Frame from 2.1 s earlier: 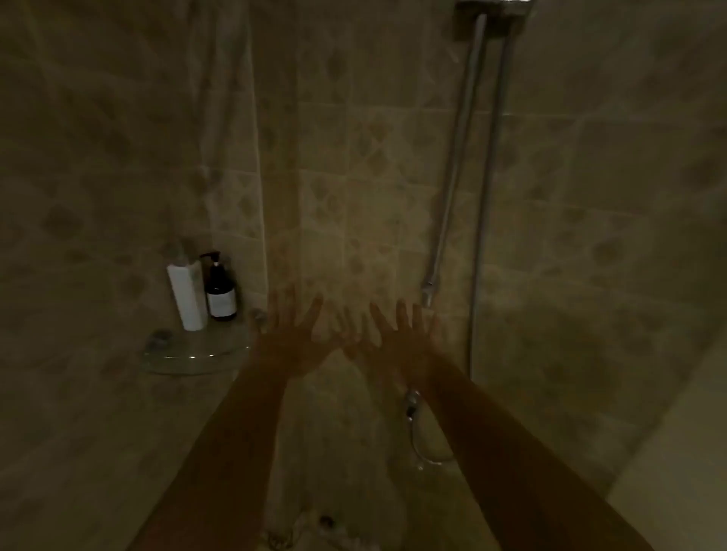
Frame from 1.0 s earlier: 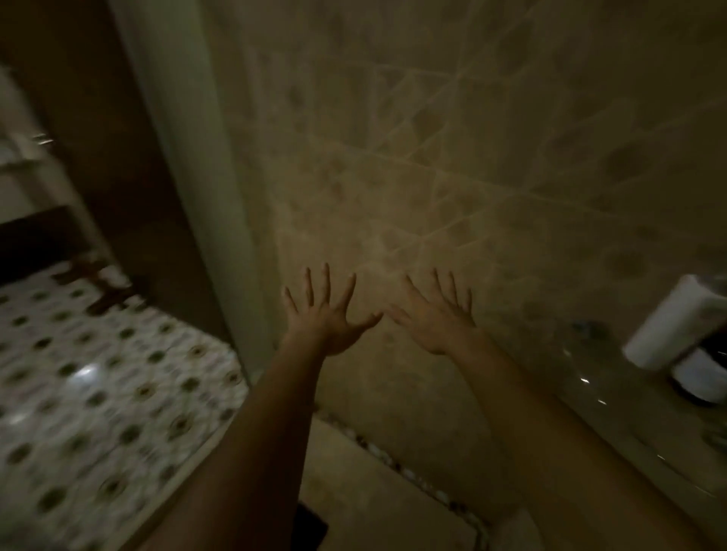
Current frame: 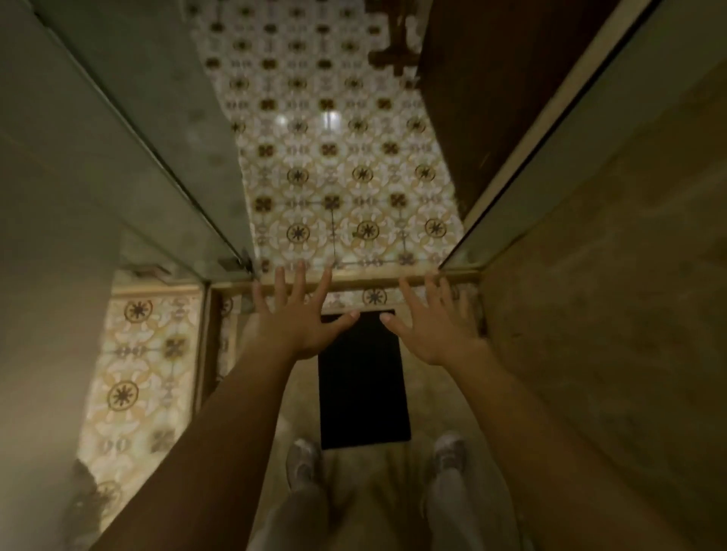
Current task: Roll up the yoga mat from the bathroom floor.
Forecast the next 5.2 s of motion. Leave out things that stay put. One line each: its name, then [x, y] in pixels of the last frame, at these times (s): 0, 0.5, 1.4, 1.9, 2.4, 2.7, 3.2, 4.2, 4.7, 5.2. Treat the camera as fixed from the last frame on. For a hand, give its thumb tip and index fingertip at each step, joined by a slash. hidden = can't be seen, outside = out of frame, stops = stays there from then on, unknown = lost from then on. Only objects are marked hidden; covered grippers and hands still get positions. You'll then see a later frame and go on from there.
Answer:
black yoga mat: [363, 379] [363, 379] [361, 365] [360, 370] [359, 365] [362, 358] [362, 359] [363, 366] stops
left hand: [358, 312]/[329, 262] [355, 339]/[338, 314] [335, 323]/[333, 321] [335, 338]/[337, 328] [334, 333]/[335, 328] [333, 317]/[333, 315] [334, 321]/[335, 315] [334, 326]/[336, 318] stops
right hand: [384, 313]/[405, 276] [370, 332]/[377, 308] [381, 325]/[377, 323] [381, 333]/[376, 323] [382, 330]/[381, 327] [384, 313]/[382, 310] [389, 322]/[382, 313] [392, 324]/[384, 317] [386, 321]/[381, 314] [387, 323]/[383, 317]

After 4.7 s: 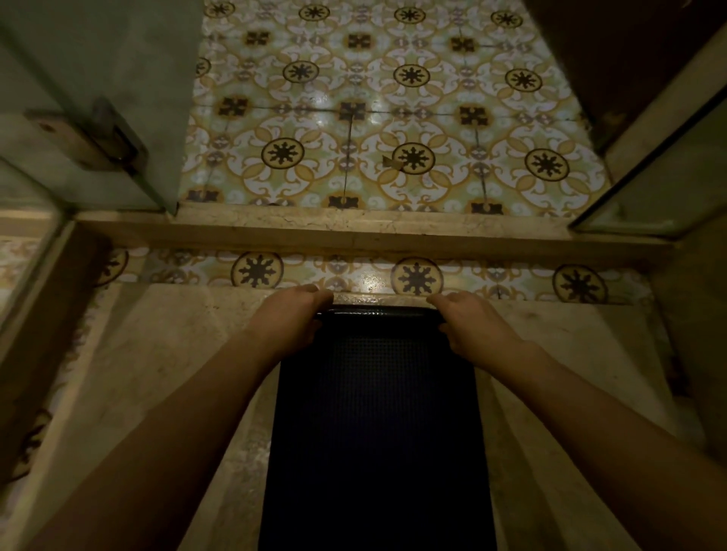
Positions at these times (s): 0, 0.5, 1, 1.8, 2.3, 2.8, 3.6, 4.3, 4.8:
black yoga mat: [378, 432] [377, 437] [378, 442] [379, 453] [377, 459] [378, 464] [378, 469] [378, 475] [378, 479]
left hand: [322, 322]/[328, 307] [327, 319]/[337, 305] [324, 328]/[335, 313] [318, 343]/[330, 331] [319, 346]/[337, 326] [320, 352]/[334, 332] [318, 372]/[332, 351] [318, 376]/[327, 361] [321, 380]/[331, 365]
right hand: [445, 323]/[433, 304] [447, 326]/[438, 312] [448, 340]/[432, 317] [451, 350]/[443, 330] [453, 358]/[442, 336] [452, 360]/[440, 341] [455, 382]/[440, 357] [454, 382]/[436, 354] [458, 395]/[442, 369]

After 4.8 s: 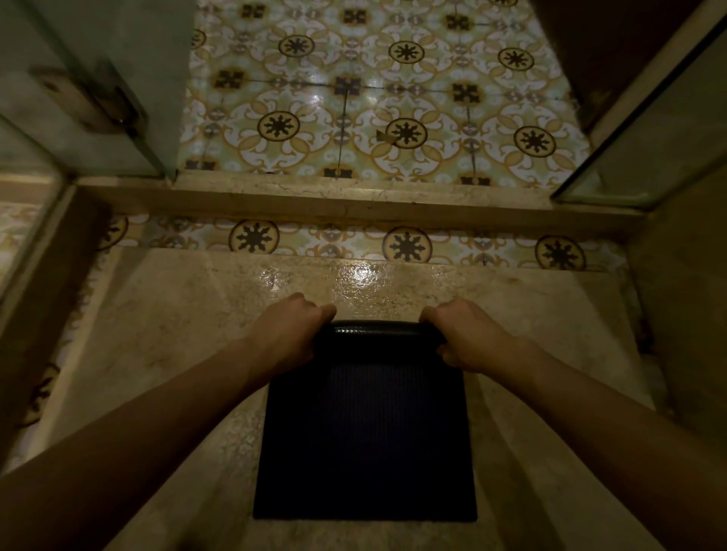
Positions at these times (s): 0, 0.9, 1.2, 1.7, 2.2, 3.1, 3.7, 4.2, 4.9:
black yoga mat: [367, 420] [368, 425] [367, 427] [367, 430] [367, 436] [368, 444] [367, 454] [366, 457] [365, 467]
left hand: [315, 333]/[324, 320] [310, 351]/[324, 336] [309, 354]/[324, 336] [309, 357]/[331, 336] [308, 369]/[329, 341] [298, 379]/[312, 363] [303, 416]/[322, 386] [304, 427]/[319, 390] [306, 448]/[324, 416]
right hand: [442, 348]/[428, 325] [441, 357]/[433, 331] [440, 361]/[433, 335] [440, 364]/[424, 341] [433, 381]/[420, 350] [443, 390]/[426, 370] [441, 428]/[426, 391] [443, 423]/[424, 394] [437, 455]/[420, 410]

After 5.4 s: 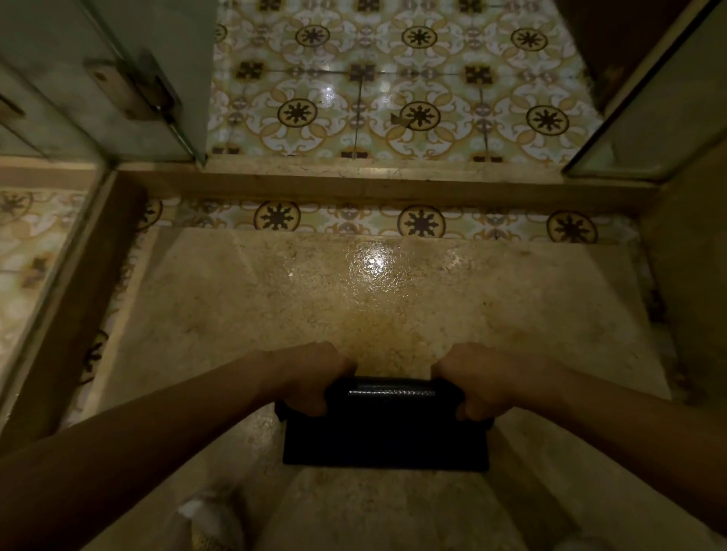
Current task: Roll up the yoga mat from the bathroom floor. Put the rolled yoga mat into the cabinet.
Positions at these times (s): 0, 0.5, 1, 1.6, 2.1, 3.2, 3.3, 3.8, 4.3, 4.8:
black yoga mat: [386, 420] [387, 425] [383, 444] [387, 486] [370, 495] hidden hidden hidden hidden outside
left hand: [330, 402]/[345, 379] [324, 415]/[345, 384] [321, 468]/[346, 413] [317, 509]/[325, 460] outside/[254, 415] unknown
right hand: [457, 409]/[442, 385] [459, 429]/[444, 394] [455, 482]/[434, 407] [469, 532]/[453, 464] outside/[508, 476] unknown

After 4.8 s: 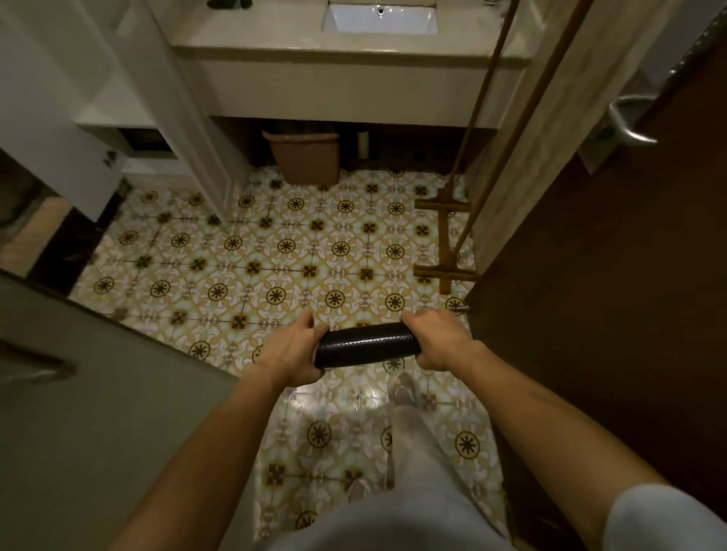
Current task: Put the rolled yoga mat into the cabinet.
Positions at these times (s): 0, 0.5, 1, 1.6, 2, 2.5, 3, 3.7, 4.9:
black yoga mat: [366, 344] [346, 238] [264, 210] [144, 174] [78, 144] [24, 111] outside [34, 1] [138, 61]
left hand: [324, 370]/[326, 337] [319, 267]/[315, 242] [243, 237]/[237, 220] [125, 200]/[119, 187] [58, 165]/[50, 153] [0, 126]/outside outside outside/[4, 4] [117, 55]/[118, 63]
right hand: [417, 355]/[405, 325] [389, 234]/[373, 214] [302, 198]/[284, 186] [177, 160]/[163, 153] [113, 132]/[98, 126] [62, 103]/[45, 94] [7, 38]/[8, 36] outside/[80, 1] [160, 61]/[167, 62]

